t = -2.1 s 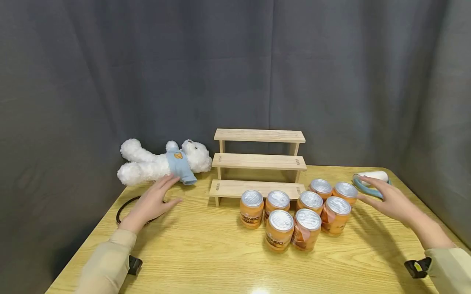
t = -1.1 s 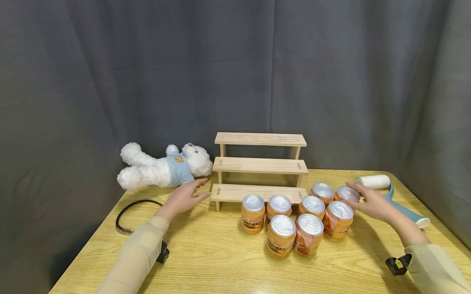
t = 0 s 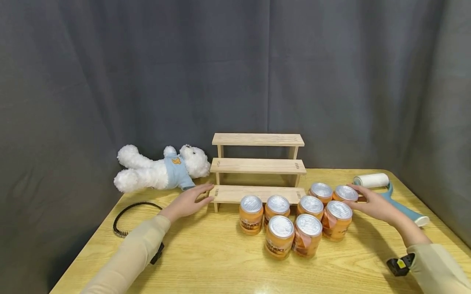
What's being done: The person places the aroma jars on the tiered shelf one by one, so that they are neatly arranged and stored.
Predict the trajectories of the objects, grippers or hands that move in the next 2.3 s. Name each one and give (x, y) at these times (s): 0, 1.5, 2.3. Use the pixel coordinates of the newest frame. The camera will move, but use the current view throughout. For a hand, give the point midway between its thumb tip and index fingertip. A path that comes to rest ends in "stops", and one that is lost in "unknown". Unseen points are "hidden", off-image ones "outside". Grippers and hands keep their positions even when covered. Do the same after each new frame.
orange aroma jar with silver lid: (345, 198) (320, 151) (272, 130)
right hand: (340, 191) (320, 141) (273, 120)

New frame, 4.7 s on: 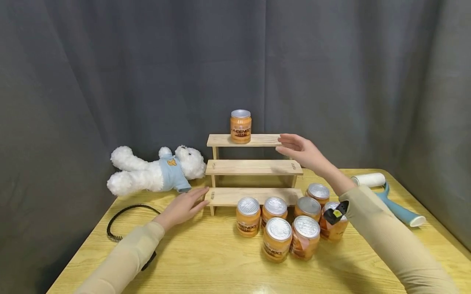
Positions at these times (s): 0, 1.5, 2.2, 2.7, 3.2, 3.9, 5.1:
orange aroma jar with silver lid: (333, 224) (334, 221) (334, 222) (334, 221) (338, 221) (341, 198) (298, 144)
right hand: (277, 143) (327, 202) (327, 202) (330, 208) (333, 207) (337, 184) (299, 131)

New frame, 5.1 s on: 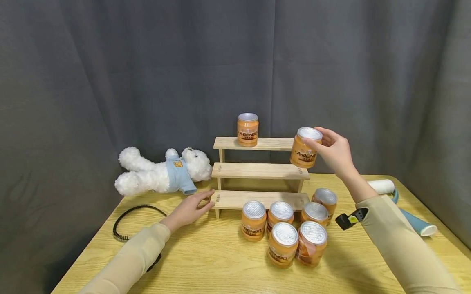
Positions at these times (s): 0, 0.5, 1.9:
orange aroma jar with silver lid: (305, 148) (287, 136) (276, 130)
right hand: (306, 135) (288, 124) (278, 119)

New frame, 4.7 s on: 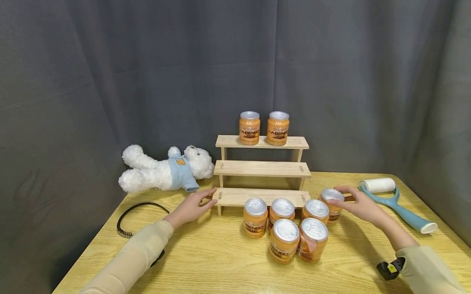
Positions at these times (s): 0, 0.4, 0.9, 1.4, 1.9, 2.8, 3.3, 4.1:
orange aroma jar with silver lid: (330, 205) (331, 205) (332, 206) (343, 193) (328, 165) (260, 152) (250, 156) (249, 155)
right hand: (328, 192) (328, 194) (328, 196) (340, 182) (328, 155) (260, 141) (251, 147) (250, 146)

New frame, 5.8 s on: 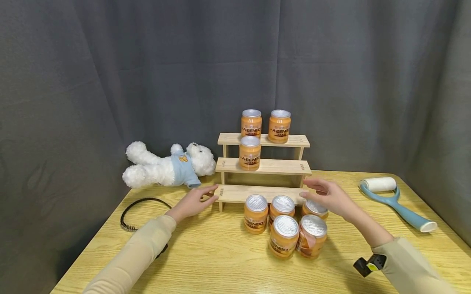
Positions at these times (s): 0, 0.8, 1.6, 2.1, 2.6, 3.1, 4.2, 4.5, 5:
orange aroma jar with silver lid: (315, 211) (319, 210) (327, 210) (328, 211) (327, 210) (334, 200) (292, 160) (280, 159) (269, 154)
right hand: (300, 185) (313, 199) (323, 192) (324, 196) (324, 197) (332, 185) (292, 149) (279, 149) (267, 146)

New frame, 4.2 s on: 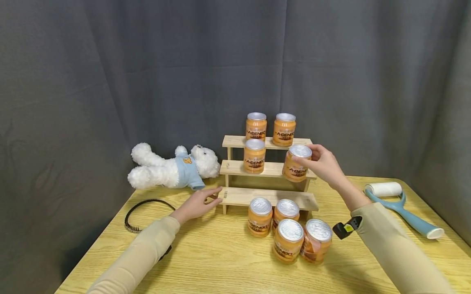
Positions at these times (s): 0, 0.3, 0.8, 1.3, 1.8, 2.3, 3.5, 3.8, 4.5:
orange aroma jar with silver lid: (254, 156) (254, 156) (252, 156) (245, 155) stops
orange aroma jar with silver lid: (297, 163) (284, 162) (274, 157) (266, 157) (271, 157) stops
right hand: (297, 152) (283, 152) (272, 149) (267, 149) (271, 148) (273, 147) (299, 185) (303, 205) (310, 219)

